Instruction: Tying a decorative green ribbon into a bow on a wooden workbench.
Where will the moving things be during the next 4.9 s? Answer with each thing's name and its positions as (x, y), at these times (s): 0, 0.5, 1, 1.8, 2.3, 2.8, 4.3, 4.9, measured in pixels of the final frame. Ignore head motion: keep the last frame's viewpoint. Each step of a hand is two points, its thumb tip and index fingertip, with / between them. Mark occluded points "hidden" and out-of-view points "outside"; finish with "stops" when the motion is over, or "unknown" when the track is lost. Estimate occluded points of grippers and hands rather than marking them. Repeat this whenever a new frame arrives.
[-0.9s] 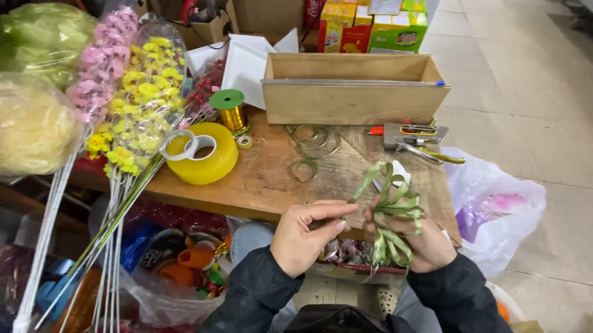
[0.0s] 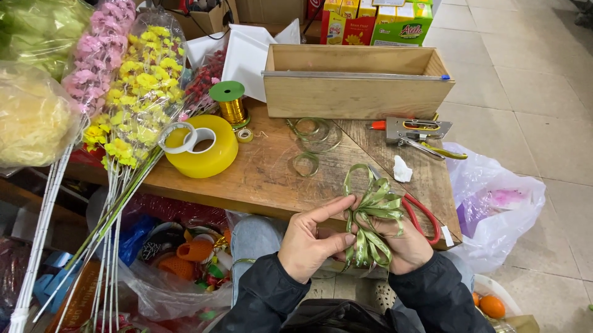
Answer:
green ribbon bow: (372, 222) (366, 221) (366, 224) (379, 236) (400, 226) (390, 221) (358, 234) (366, 229)
left hand: (353, 239)/(353, 200) (345, 237)/(351, 200) (327, 224)/(334, 195) (277, 214)/(281, 206) (277, 184)/(279, 183) (336, 205)/(319, 195) (344, 241)/(346, 213) (332, 233)/(332, 223)
right hand: (359, 218)/(351, 204) (356, 220)/(353, 208) (359, 215)/(356, 207) (377, 230)/(377, 225) (391, 223)/(393, 218) (376, 218)/(375, 212) (347, 232)/(341, 222) (363, 227)/(366, 210)

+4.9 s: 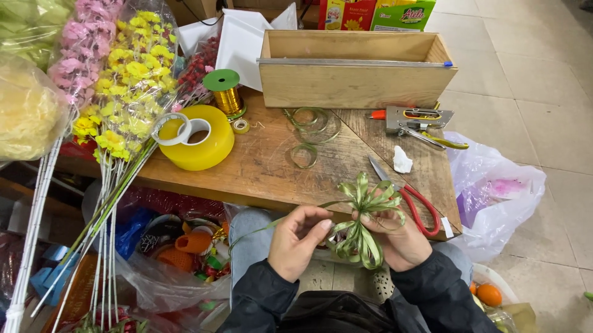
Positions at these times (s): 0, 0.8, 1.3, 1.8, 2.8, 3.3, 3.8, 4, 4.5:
green ribbon bow: (363, 220) (345, 229) (342, 227) (335, 224) (253, 200) (267, 200) (265, 200) (269, 206) (294, 231)
short curled green ribbon strip: (302, 155) (302, 155) (302, 155) (302, 155) (295, 163) (278, 198) (283, 201) (278, 202) (237, 217)
left hand: (328, 225)/(328, 215) (346, 235)/(334, 219) (338, 235)/(327, 226) (326, 231)/(322, 229) (252, 201)/(255, 200) (271, 197)/(269, 198) (269, 195)/(266, 197) (273, 202)/(270, 203) (292, 208)/(289, 214)
right hand: (360, 218)/(364, 201) (344, 230)/(343, 211) (338, 228)/(343, 206) (331, 228)/(341, 206) (304, 176)/(305, 166) (292, 205)/(291, 199) (297, 202)/(294, 197) (295, 198)/(294, 195) (265, 206)/(264, 205)

